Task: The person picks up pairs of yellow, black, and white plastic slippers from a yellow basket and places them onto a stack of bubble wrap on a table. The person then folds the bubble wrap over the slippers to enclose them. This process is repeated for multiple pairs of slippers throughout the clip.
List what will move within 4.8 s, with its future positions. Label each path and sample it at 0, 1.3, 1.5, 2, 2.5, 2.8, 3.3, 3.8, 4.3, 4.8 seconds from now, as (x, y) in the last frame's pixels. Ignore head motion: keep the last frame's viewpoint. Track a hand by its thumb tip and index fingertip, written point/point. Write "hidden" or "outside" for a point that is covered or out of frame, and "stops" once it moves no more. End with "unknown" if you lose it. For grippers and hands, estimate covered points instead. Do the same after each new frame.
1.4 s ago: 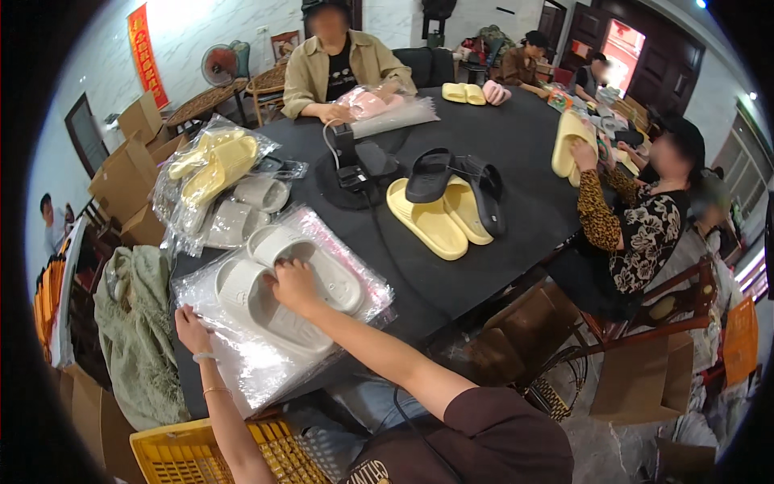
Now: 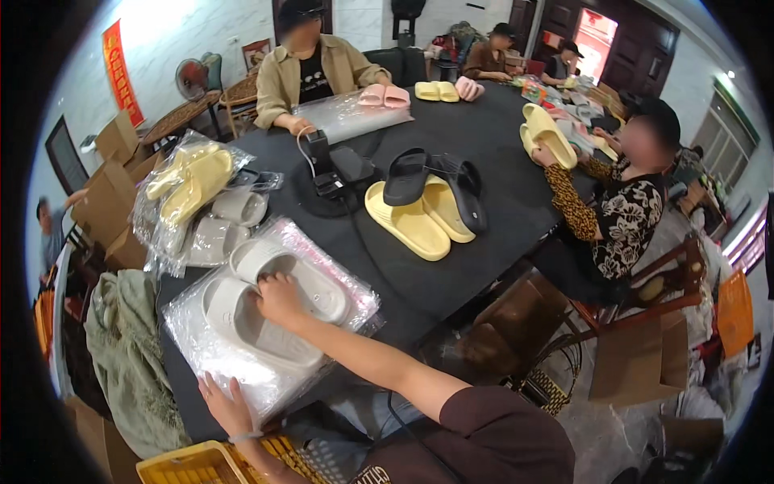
pair of light gray slippers: (273, 302) (275, 303) (270, 302) (277, 306) (285, 287) (248, 327) (224, 327) (265, 274) (254, 362) (298, 262)
left hand: (231, 382)/(205, 372) (215, 408)/(208, 402) (217, 413)/(209, 405) (223, 398)/(210, 387) (242, 384)/(216, 374) (253, 383)/(230, 373) (249, 373)/(224, 368) (248, 376)/(219, 370) (241, 389)/(228, 378) (244, 376)/(218, 370)
right hand: (256, 295)/(262, 285) (253, 293)/(261, 286) (251, 292)/(257, 284) (251, 303)/(260, 290) (269, 274)/(277, 267) (251, 313)/(249, 303) (228, 316)/(225, 309) (251, 263)/(256, 258) (240, 355)/(242, 346) (290, 243)/(300, 237)

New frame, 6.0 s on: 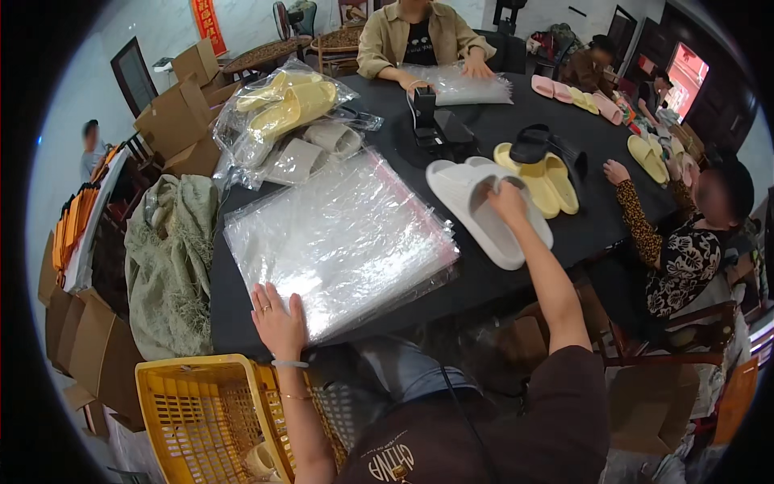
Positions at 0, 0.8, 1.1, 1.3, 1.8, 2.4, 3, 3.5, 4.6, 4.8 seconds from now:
pair of light gray slippers: (489, 208) (531, 186) stops
pair of yellow slippers: outside outside outside outside outside outside hidden hidden outside (119, 411)
clear plastic slipper bag: hidden hidden hidden hidden hidden hidden hidden hidden outside (130, 399)
left hand: (292, 297)/(266, 284) (287, 299)/(262, 287) (292, 300)/(266, 288) (296, 299)/(267, 288) (269, 288)/(245, 281) (216, 394)/(223, 401) (322, 473)/(314, 474) (301, 442)/(292, 442) (162, 428)/(150, 416) (105, 311)/(95, 285)
right hand: (488, 191)/(497, 188) (434, 163)/(434, 146) (324, 225)/(319, 219) (353, 218)/(350, 211) (351, 218)/(349, 209) (351, 219)/(350, 209) (356, 219)/(354, 209) (349, 222)/(349, 213) (352, 216)/(350, 208) (354, 205)/(353, 199)

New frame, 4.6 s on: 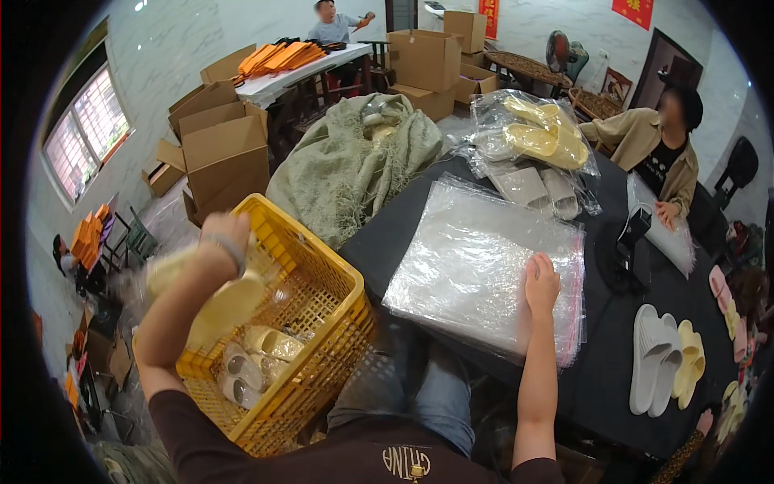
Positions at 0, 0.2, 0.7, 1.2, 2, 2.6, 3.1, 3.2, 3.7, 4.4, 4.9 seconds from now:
pair of yellow slippers: (208, 296) (279, 224) (519, 226) (531, 247) (506, 260) stops
clear plastic slipper bag: (193, 296) (259, 211) (509, 226) (496, 242) (488, 250) stops
left hand: (239, 247)/(239, 230) (316, 140)/(328, 115) (574, 172)/(585, 155) (586, 215)/(597, 205) (403, 273)/(385, 257) (408, 274)/(398, 263) (407, 264)/(398, 260) (407, 264)/(399, 261) (409, 265)/(402, 264) (410, 269)/(405, 265) (412, 265)/(404, 255)
right hand: (533, 265)/(536, 258) (542, 260)/(544, 255) (570, 261)/(558, 241) (570, 265)/(567, 256) (570, 257)/(563, 259) (565, 259)/(560, 261) stops

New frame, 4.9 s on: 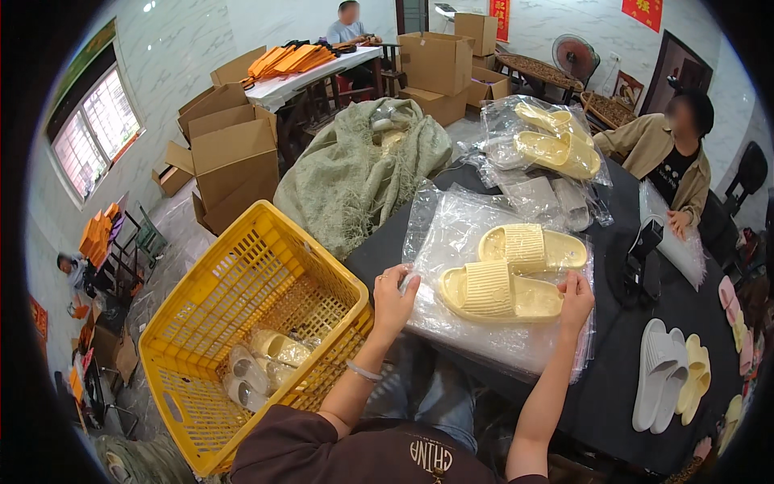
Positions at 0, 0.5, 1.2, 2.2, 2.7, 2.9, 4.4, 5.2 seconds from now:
pair of yellow slippers: (513, 275) (518, 271) (519, 277) (523, 280) (522, 282) (522, 280) (528, 284) (648, 281)
clear plastic slipper bag: (496, 264) (502, 257) (498, 266) (501, 271) (504, 275) (505, 280) (479, 264) (517, 296)
left hand: (416, 279)/(408, 268) (413, 260)/(408, 261) (410, 311)/(411, 293) (414, 322)/(420, 307) (410, 322)/(411, 309) (414, 287)/(407, 267) (430, 298)/(421, 270) (434, 302)/(435, 275)
right hand: (573, 274)/(566, 274) (593, 275)/(586, 270) (594, 274)/(587, 272) (602, 278)/(596, 276) (592, 280)/(581, 288) (613, 279)/(594, 276) (552, 294)/(551, 263) (657, 278)/(660, 265)

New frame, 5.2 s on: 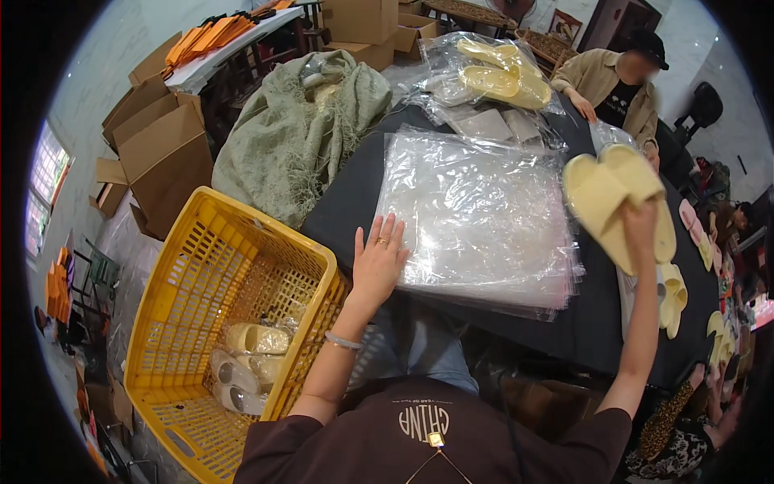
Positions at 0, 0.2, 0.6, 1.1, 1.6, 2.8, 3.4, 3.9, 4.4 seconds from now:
pair of yellow slippers: (618, 206) (682, 202) (424, 258) (436, 211) (453, 199) (552, 237) (489, 243) (579, 244) (618, 300)
left hand: (406, 251)/(402, 223) (409, 246)/(407, 220) (417, 289)/(414, 264) (413, 269)/(402, 244) (404, 204)/(401, 184) (408, 204)/(409, 184) (418, 208)/(404, 184) unknown
right hand: (627, 203)/(629, 191) (679, 207)/(679, 203) (426, 242)/(425, 229) (441, 194)/(441, 190) (448, 179)/(460, 173) (554, 216)/(565, 220) (479, 222)/(495, 212) (587, 229)/(590, 229) (621, 291)/(625, 289)

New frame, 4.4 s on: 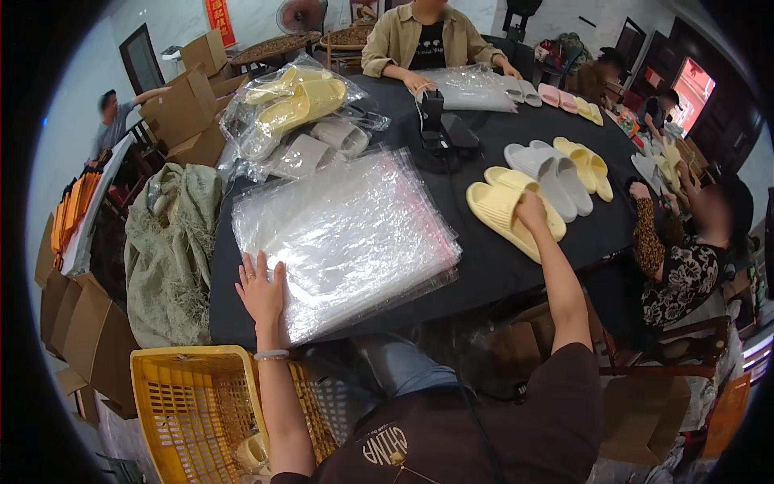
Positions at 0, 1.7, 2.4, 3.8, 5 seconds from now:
pair of yellow slippers: (515, 212) (528, 200) stops
right hand: (515, 202)/(518, 197) (373, 191)/(376, 167) (343, 213)/(344, 200) (352, 205)/(353, 192) (339, 222)/(341, 209)

